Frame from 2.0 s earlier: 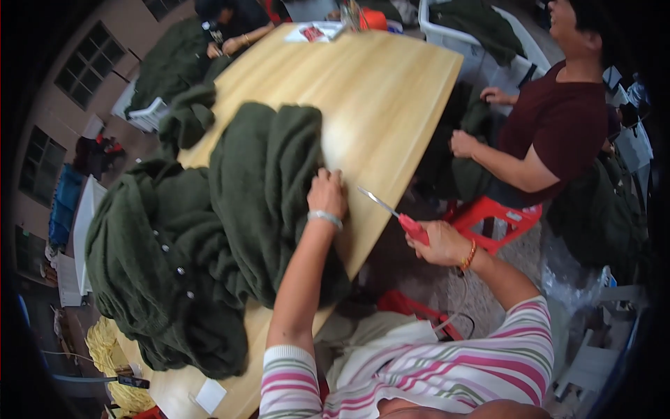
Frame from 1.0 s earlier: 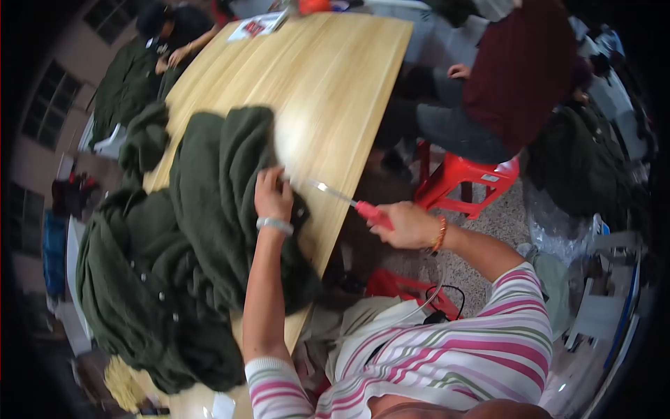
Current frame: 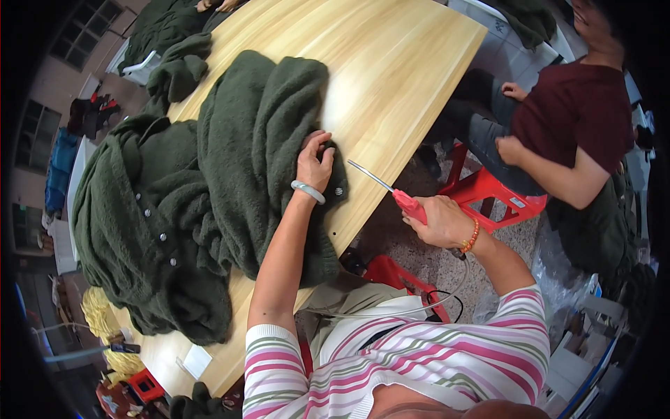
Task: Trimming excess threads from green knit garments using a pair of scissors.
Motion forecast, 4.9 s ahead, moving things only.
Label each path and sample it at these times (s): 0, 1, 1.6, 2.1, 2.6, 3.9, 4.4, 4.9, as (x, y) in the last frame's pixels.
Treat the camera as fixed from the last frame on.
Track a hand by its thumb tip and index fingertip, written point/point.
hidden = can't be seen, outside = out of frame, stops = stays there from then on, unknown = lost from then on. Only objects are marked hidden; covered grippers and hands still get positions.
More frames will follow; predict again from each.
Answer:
red air blow gun with metal nozzle: (408, 206) (226, 153) (269, 16) (285, 17) (310, 57) (439, 116) (348, 176) (334, 187)
green knit cardigan: (262, 157) (285, 162) (252, 101) (308, 113) (266, 143) (306, 110) (302, 117) (296, 115)
left hand: (328, 150)/(327, 133) (345, 248)/(344, 233) (250, 231)/(246, 214) (295, 168)/(287, 141) (188, 156)/(195, 152) (271, 94)/(266, 72) (243, 176)/(251, 178) (242, 146)/(251, 142)
right hand: (408, 219)/(412, 211) (239, 183)/(251, 154) (253, 48)/(254, 46) (263, 61)/(272, 48) (301, 94)/(319, 84) (425, 132)/(423, 125) (345, 195)/(339, 177) (332, 203)/(331, 187)

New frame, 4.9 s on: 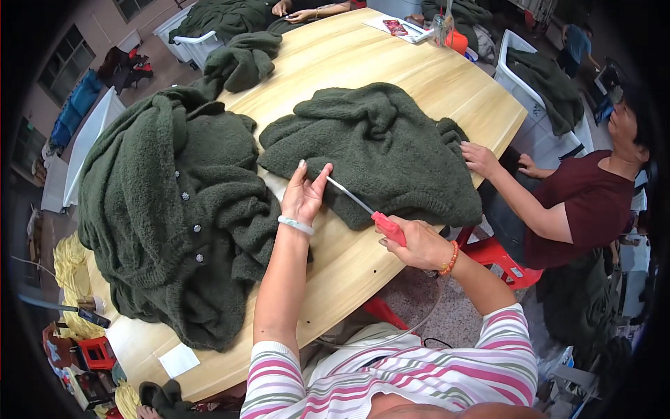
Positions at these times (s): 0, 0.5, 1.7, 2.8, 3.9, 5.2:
red air blow gun with metal nozzle: (388, 228) (378, 227) (417, 240) (421, 252) (433, 237) (438, 242)
green knit cardigan: (372, 152) (369, 153) (379, 155) (382, 162) (557, 183) (557, 183)
green knit cardigan: hidden hidden hidden (357, 70) (357, 70) (339, 106)
left hand: (302, 161)/(309, 160) (305, 174)/(310, 178) (335, 186)/(343, 190) (351, 197)/(360, 202) (402, 279)/(405, 276) (313, 209)/(322, 195)
right hand: (385, 242)/(384, 227) (384, 242)/(387, 228) (414, 253)/(414, 235) (421, 266)/(423, 253) (424, 252)/(419, 231) (429, 253)/(423, 236)

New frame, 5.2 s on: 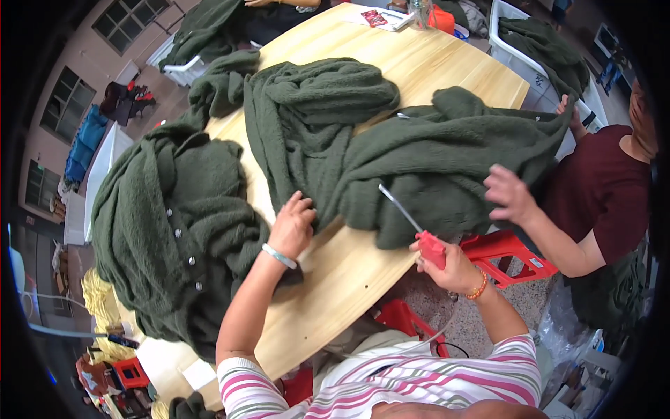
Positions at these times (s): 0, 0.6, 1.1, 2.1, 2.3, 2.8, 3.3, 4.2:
red air blow gun with metal nozzle: (431, 249) (413, 254) (411, 262) (406, 279) (424, 262) (383, 268) (320, 247) (340, 254)
green knit cardigan: (309, 120) (304, 176) (326, 192) (343, 200) (338, 193) (338, 175) (323, 179) (331, 196)
left hand: (303, 226)/(311, 211) (301, 268)/(301, 250) (385, 287)/(385, 280) (261, 274)/(270, 265) (221, 221)/(229, 211) (289, 166)/(288, 159) (233, 212)/(235, 208) (226, 181)/(227, 177)
right hand: (422, 262)/(415, 244) (408, 265)/(403, 241) (403, 279)/(393, 262) (400, 298)/(390, 287) (412, 282)/(401, 259) (381, 279)/(387, 267) (335, 259)/(336, 247) (336, 284)/(338, 272)

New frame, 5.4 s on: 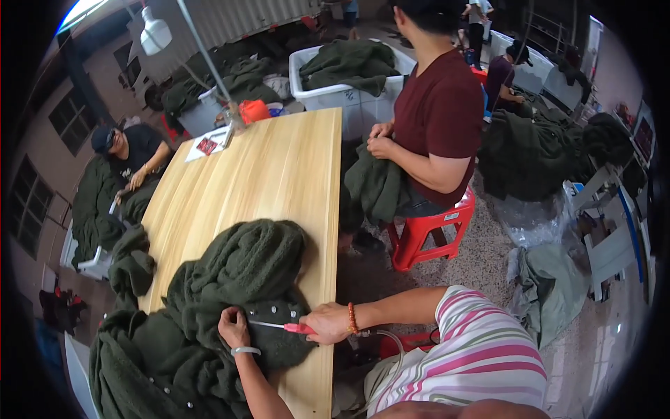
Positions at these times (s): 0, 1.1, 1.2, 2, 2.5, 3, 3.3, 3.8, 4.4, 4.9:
red air blow gun with metal nozzle: (299, 328) (311, 327) (314, 327) (341, 320) (351, 303) (373, 315) (369, 315) (349, 315) (285, 320) (309, 317)
left hand: (238, 309)/(237, 308) (255, 314)/(250, 310) (255, 314)/(253, 311) (281, 306)/(276, 302) (276, 302)/(274, 301) (296, 308)/(293, 304) (300, 315)/(293, 310) (251, 316)/(243, 313) (246, 321)/(245, 322) (247, 321)/(245, 321)
right hand: (312, 339)/(311, 328) (325, 333)/(326, 325) (326, 337)/(326, 327) (349, 329)/(345, 316) (352, 318)/(346, 304) (379, 324)/(374, 312) (376, 326)/(371, 314) (355, 325)/(347, 314) (311, 325)/(307, 320) (321, 328)/(319, 317)

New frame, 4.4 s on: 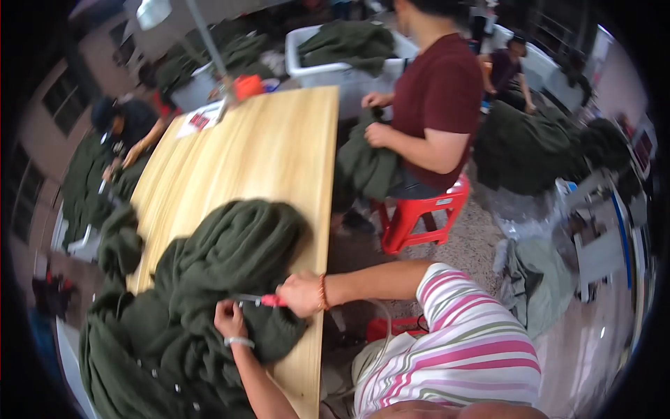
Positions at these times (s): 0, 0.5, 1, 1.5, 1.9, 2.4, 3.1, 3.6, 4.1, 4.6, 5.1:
red air blow gun with metal nozzle: (273, 301) (297, 298) (305, 305) (329, 304) (328, 298) (336, 295) (352, 305) (356, 308) (357, 307) (357, 305) (371, 251)
green knit cardigan: (236, 272) (240, 271) (236, 281) (233, 277) (234, 279) (237, 282) (239, 279) (241, 281) (241, 282) (238, 283) (246, 286)
left hand: (233, 301)/(232, 303) (235, 302)/(232, 302) (233, 304)/(229, 298) (265, 307)/(254, 296) (269, 312)/(263, 292) (268, 300)/(253, 290) (272, 303)/(251, 288) (268, 311)/(252, 292) (293, 308)/(262, 293) (271, 317)/(260, 297) (204, 251)/(199, 242)
right hand: (300, 307)/(295, 301) (310, 309)/(308, 299) (317, 313)/(314, 301) (339, 311)/(338, 300) (337, 309)/(333, 297) (345, 305)/(339, 292) (364, 312)/(362, 301) (369, 317)/(363, 305) (369, 313)/(367, 302) (368, 311)/(364, 302) (371, 265)/(366, 260)

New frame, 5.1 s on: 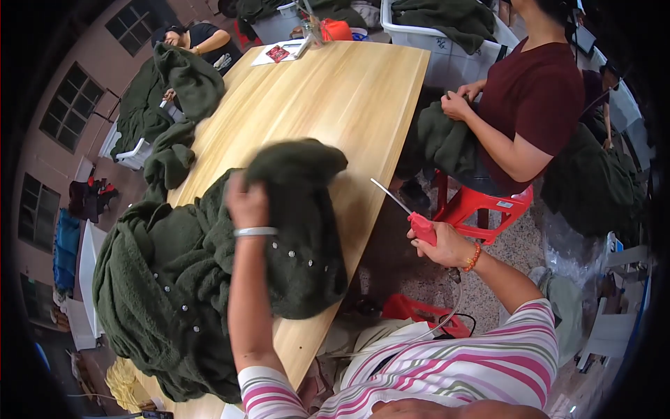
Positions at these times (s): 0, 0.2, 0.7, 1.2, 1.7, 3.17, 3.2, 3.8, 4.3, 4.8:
red air blow gun with metal nozzle: (422, 228) (412, 227) (358, 209) (341, 224) (374, 230) (353, 262) (352, 264) (358, 256) (359, 264) (339, 246)
green knit cardigan: (288, 225) (260, 227) (270, 252) (274, 249) (251, 239) (282, 225) (282, 227) (284, 231) stops
left hand: (256, 181)/(253, 170) (188, 223)/(197, 225) (223, 298)/(218, 289) (242, 320)/(239, 295) (140, 154)/(141, 135) (273, 238)/(280, 231) (273, 238)/(281, 231) (278, 243)/(288, 237) (281, 241)/(294, 233) (281, 247)/(296, 240)
right hand: (417, 243)/(414, 236) (408, 242)/(404, 236) (352, 226)/(341, 208) (338, 241)/(329, 216) (356, 246)/(345, 231) (354, 281)/(359, 264) (353, 282)/(358, 265) (358, 273)/(360, 256) (359, 279)/(360, 266) (327, 262)/(322, 255)

